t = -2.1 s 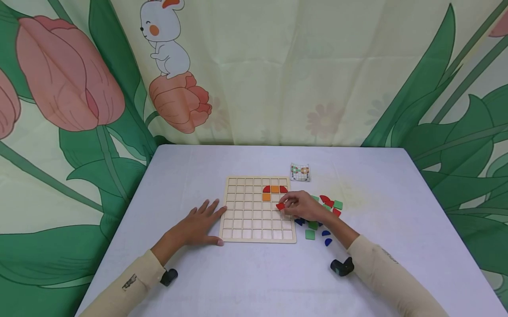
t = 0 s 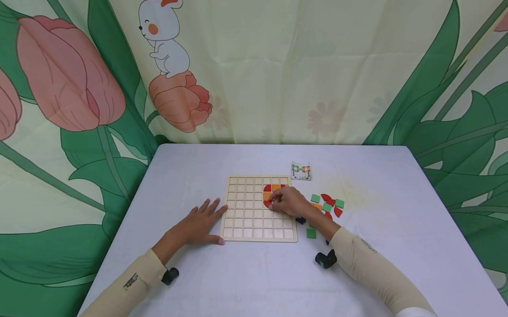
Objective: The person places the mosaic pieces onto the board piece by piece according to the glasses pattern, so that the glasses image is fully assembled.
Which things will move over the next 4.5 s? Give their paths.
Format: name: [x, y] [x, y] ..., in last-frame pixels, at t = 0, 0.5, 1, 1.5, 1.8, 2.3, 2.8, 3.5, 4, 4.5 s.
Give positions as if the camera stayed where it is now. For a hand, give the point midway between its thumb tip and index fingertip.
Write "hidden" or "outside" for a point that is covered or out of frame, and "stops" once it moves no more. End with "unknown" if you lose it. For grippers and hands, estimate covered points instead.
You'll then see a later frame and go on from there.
orange square tile: [317, 207] [317, 207] [317, 207] [317, 207] [317, 207] [317, 207] [316, 207] [312, 204] [303, 204] [298, 204]
right hand: [272, 206] [272, 206] [276, 203] [302, 202] [316, 205] [318, 209] [317, 209] [311, 206] [305, 205] [301, 204]

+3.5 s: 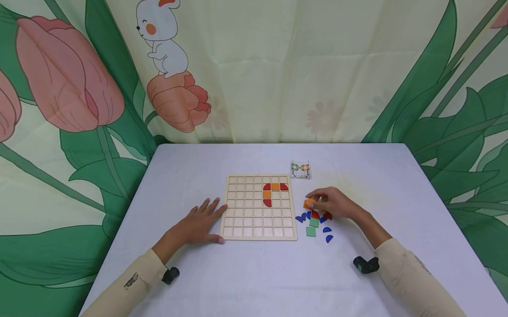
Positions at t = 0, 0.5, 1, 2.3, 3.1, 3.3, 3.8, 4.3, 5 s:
orange square tile: [311, 202] [302, 203] [298, 202] [280, 204] stops
right hand: [310, 204] [305, 203] [300, 202] [282, 205] [278, 205] [278, 205] [278, 205] [285, 201] [314, 193]

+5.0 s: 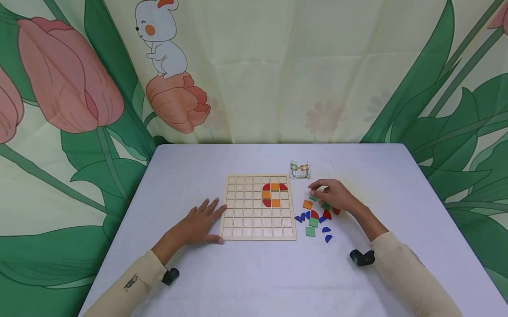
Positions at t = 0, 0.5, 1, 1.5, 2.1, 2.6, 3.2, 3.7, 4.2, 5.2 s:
red quarter-circle tile: [324, 195] [324, 195] [324, 195] [323, 193] [322, 193] [318, 194] [309, 197] [300, 199] [292, 200] [285, 202]
right hand: [313, 192] [326, 193] [325, 196] [324, 197] [321, 197] [319, 197] [311, 197] [302, 199] [294, 200] [287, 204]

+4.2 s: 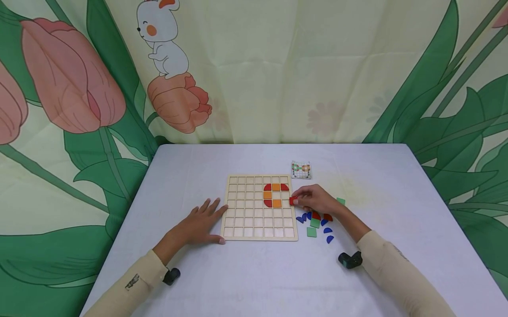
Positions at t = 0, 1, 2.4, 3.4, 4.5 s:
right hand: [295, 200] [288, 205] [307, 202] [307, 208] [302, 199]

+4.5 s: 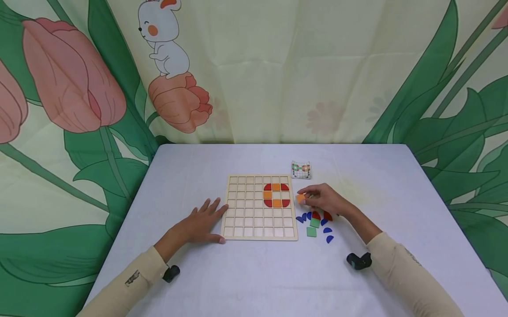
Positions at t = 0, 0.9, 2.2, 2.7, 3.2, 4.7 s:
orange square tile: [301, 199] [292, 193] [285, 194] stops
right hand: [303, 199] [294, 194] [287, 195] [287, 196] [287, 196] [301, 206]

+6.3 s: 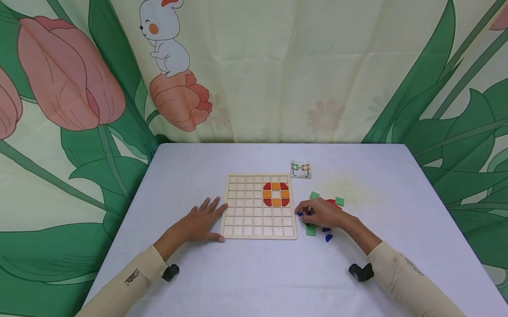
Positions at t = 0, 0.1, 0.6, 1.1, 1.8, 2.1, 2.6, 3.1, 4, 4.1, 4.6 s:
blue semicircle tile: [300, 213] [300, 213] [298, 211] [294, 210] [288, 208] [285, 207] stops
right hand: [299, 218] [300, 217] [299, 215] [295, 213] [289, 210] [286, 212] [286, 214] [288, 213] [291, 210] [294, 209] [319, 213]

